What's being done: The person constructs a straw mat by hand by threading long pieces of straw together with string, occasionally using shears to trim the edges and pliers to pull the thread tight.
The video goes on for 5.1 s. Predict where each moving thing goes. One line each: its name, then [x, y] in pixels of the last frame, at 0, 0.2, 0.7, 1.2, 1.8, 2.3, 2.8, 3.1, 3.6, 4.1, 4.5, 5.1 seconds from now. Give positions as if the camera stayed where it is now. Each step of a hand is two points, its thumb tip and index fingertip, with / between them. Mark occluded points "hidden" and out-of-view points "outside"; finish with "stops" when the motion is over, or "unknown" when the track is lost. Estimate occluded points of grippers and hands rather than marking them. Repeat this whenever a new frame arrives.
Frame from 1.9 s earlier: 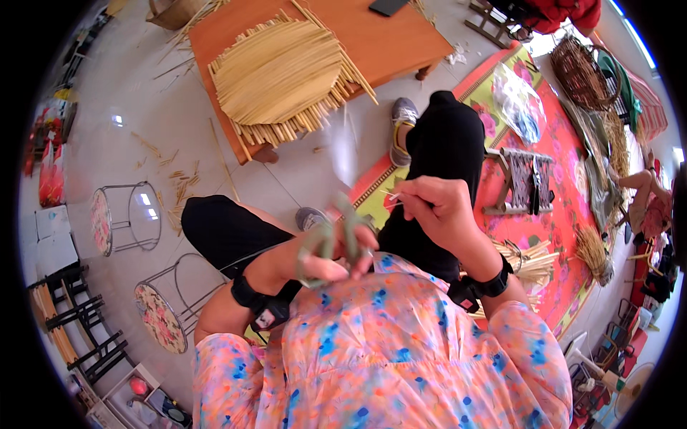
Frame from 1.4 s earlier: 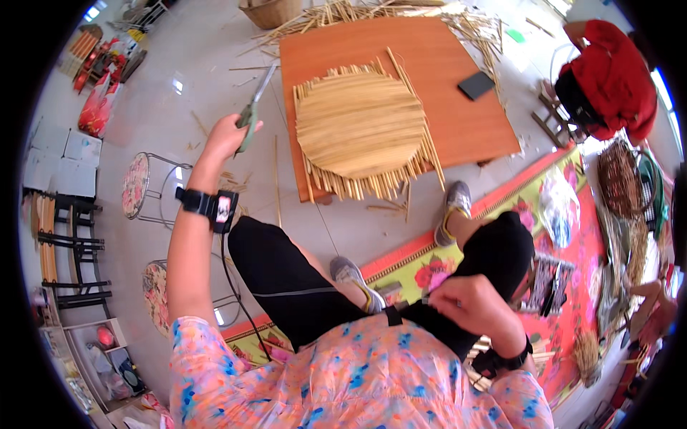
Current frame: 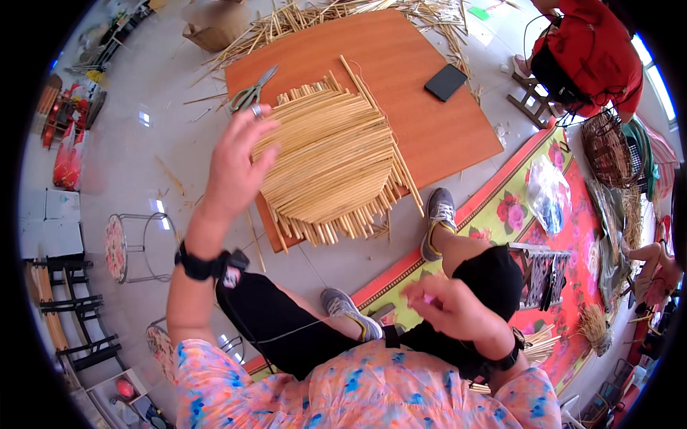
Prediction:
needle with white string: [406, 295] [412, 284] [409, 332] [373, 340] [352, 331] [355, 347] [356, 345] [350, 349] [341, 355] [252, 324] [323, 359] [369, 356]
left hand: [270, 145]/[272, 125] [293, 261]/[291, 239] [387, 332]/[415, 331] [369, 354]/[362, 353] [339, 331]/[343, 331] [349, 354]/[337, 356] [331, 343]/[335, 343] [317, 338]/[321, 338] [256, 362]/[257, 363] [199, 343]/[210, 345] [267, 328]/[285, 323] [349, 363]/[357, 360]
right hand: [415, 308]/[412, 305] [421, 293]/[417, 294] [411, 329]/[405, 332] [384, 334]/[382, 333] [363, 338]/[360, 337] [363, 348]/[361, 345] [377, 350]/[373, 345] [374, 356]/[368, 351] [462, 312]/[451, 313] [512, 252]/[542, 215] [337, 358]/[335, 346] [384, 359]/[384, 358]

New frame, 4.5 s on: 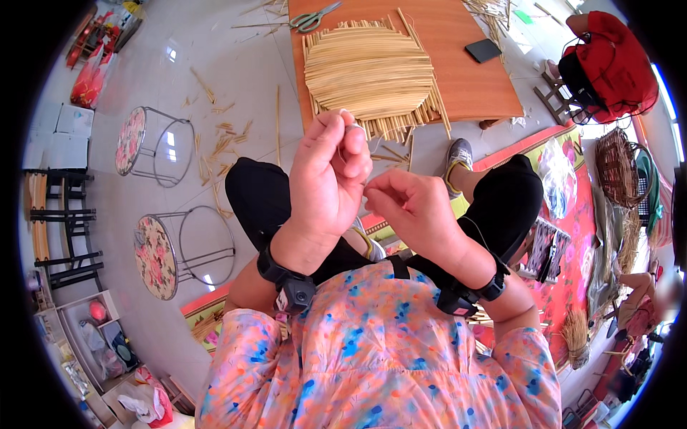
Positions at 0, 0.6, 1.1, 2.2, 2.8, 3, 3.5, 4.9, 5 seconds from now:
needle with white string: [363, 184] [405, 203] [317, 153] [329, 178] [324, 175] [331, 175] [327, 174] stops
left hand: [328, 116]/[348, 114] [382, 212]/[395, 200] [183, 93]/[194, 83] [317, 145]/[315, 147] [315, 140]/[314, 141] [318, 139]/[318, 140] [320, 139]/[320, 141] [319, 131]/[312, 133] [320, 135]/[314, 134]
right hand: [373, 199]/[371, 189] [420, 209]/[419, 213] [397, 212]/[395, 216] [459, 138]/[456, 146] [450, 135]/[442, 141] [448, 134]/[441, 139] [444, 134]/[439, 136] [447, 133]/[443, 135] [448, 133]/[445, 136]

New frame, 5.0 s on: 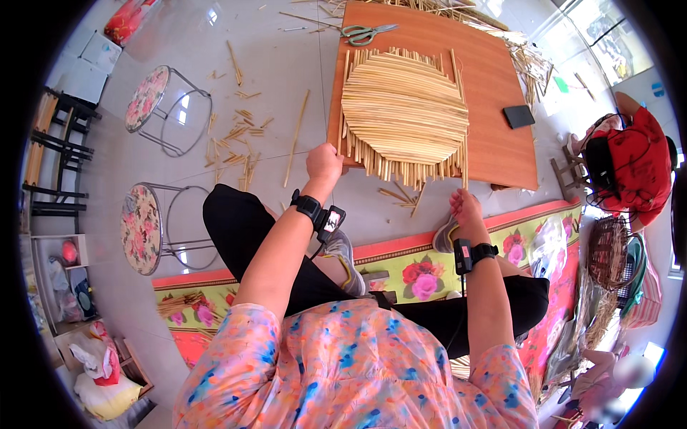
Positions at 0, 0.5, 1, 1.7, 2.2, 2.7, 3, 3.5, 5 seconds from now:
needle with white string: [334, 193] hidden hidden hidden hidden hidden hidden hidden [323, 133]
long straw stalk: [342, 101] [313, 98] [297, 143] [317, 131] stops
left hand: [340, 157]/[334, 154] [307, 157]/[305, 158] [294, 180]/[292, 182] [349, 151]/[342, 151] [348, 151]/[344, 155] [346, 152]/[344, 155] [343, 154]/[342, 156] [345, 159]/[341, 161] [324, 111]/[327, 110]
right hand: [462, 188]/[457, 190] [465, 188]/[459, 189] [466, 190]/[460, 192] [460, 189]/[454, 190] [458, 188]/[452, 188] [457, 187]/[450, 189] [456, 190]/[451, 191] [457, 198]/[452, 198] [602, 264]/[598, 265]

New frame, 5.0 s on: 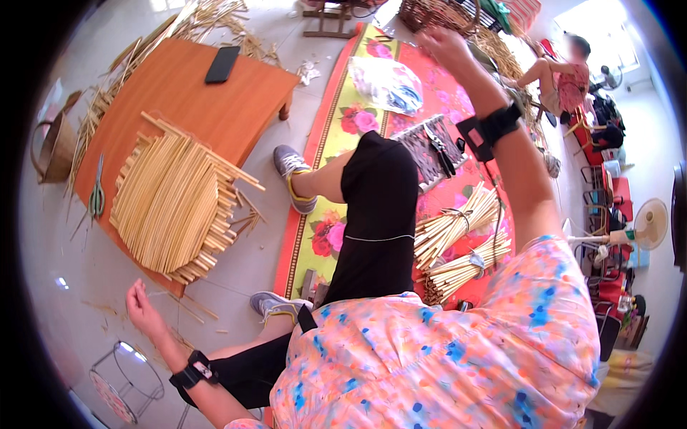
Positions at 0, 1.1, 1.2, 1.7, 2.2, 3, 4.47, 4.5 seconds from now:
needle with white string: [156, 294] [179, 321] [181, 320] [174, 315] [170, 307] hidden [174, 301] [178, 309]
black and red pruning shears: [439, 148] [442, 149] [439, 138] [296, 43] [125, 168] [139, 180] [144, 189] [144, 189]
left hand: [138, 287]/[139, 281] [165, 320]/[165, 320] [168, 319]/[169, 319] [161, 308]/[160, 309] [159, 303]/[160, 303] [156, 301]/[154, 301] [174, 303]/[170, 297] [178, 304]/[174, 298]
right hand: [418, 38]/[418, 43] [441, 164]/[450, 159] [440, 155]/[448, 150] [348, 59]/[344, 42] [159, 149]/[174, 148] [158, 188]/[168, 168] [178, 305]/[177, 301] [178, 314]/[176, 311]

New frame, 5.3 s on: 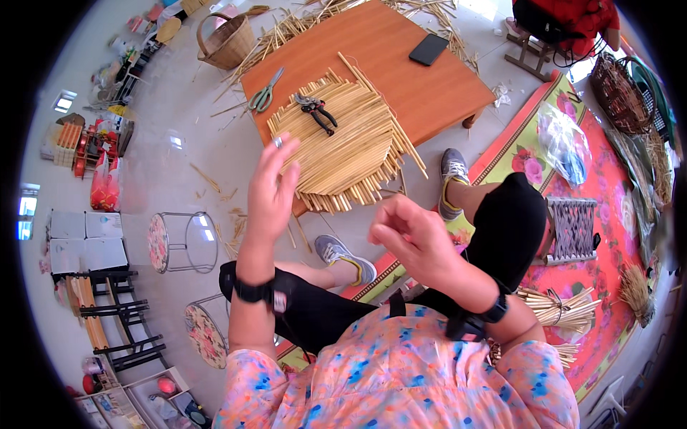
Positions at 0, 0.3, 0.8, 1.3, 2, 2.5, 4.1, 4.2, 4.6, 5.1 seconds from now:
needle with white string: [384, 195] [429, 180] [442, 166] [454, 175] [455, 174] [439, 201] [404, 215] [405, 225] [388, 231] [371, 244]
left hand: [298, 165]/[294, 141] [327, 115]/[305, 98] [328, 124]/[316, 105] [323, 118]/[310, 100] unknown
right hand: [371, 231]/[380, 226] [442, 199]/[451, 191] [456, 206]/[459, 186] [451, 227]/[450, 211] [469, 206]/[467, 189] [449, 209]/[452, 204] [426, 184]/[424, 184] [428, 186]/[425, 187] [408, 195]/[418, 196] [376, 218]/[396, 209]

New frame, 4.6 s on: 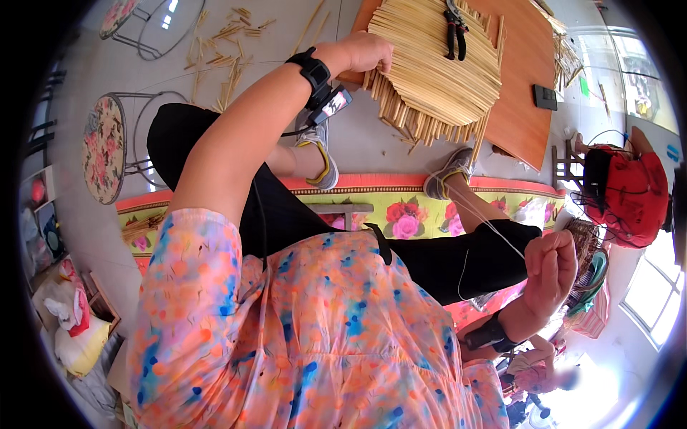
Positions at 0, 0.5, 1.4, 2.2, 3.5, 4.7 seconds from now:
needle with white string: [494, 228] [483, 230] [492, 262] [509, 240] [537, 160] [521, 154]
left hand: [374, 59]/[384, 68] [379, 64]/[383, 69] [437, 114]/[458, 106] [427, 111]/[451, 106] [459, 66]/[481, 62] [463, 62]/[476, 43]
right hand: [554, 248]/[545, 244] [556, 260]/[547, 251] [494, 283]/[494, 281] [507, 267]/[506, 260] [566, 183]/[564, 188] [575, 187]/[567, 192]

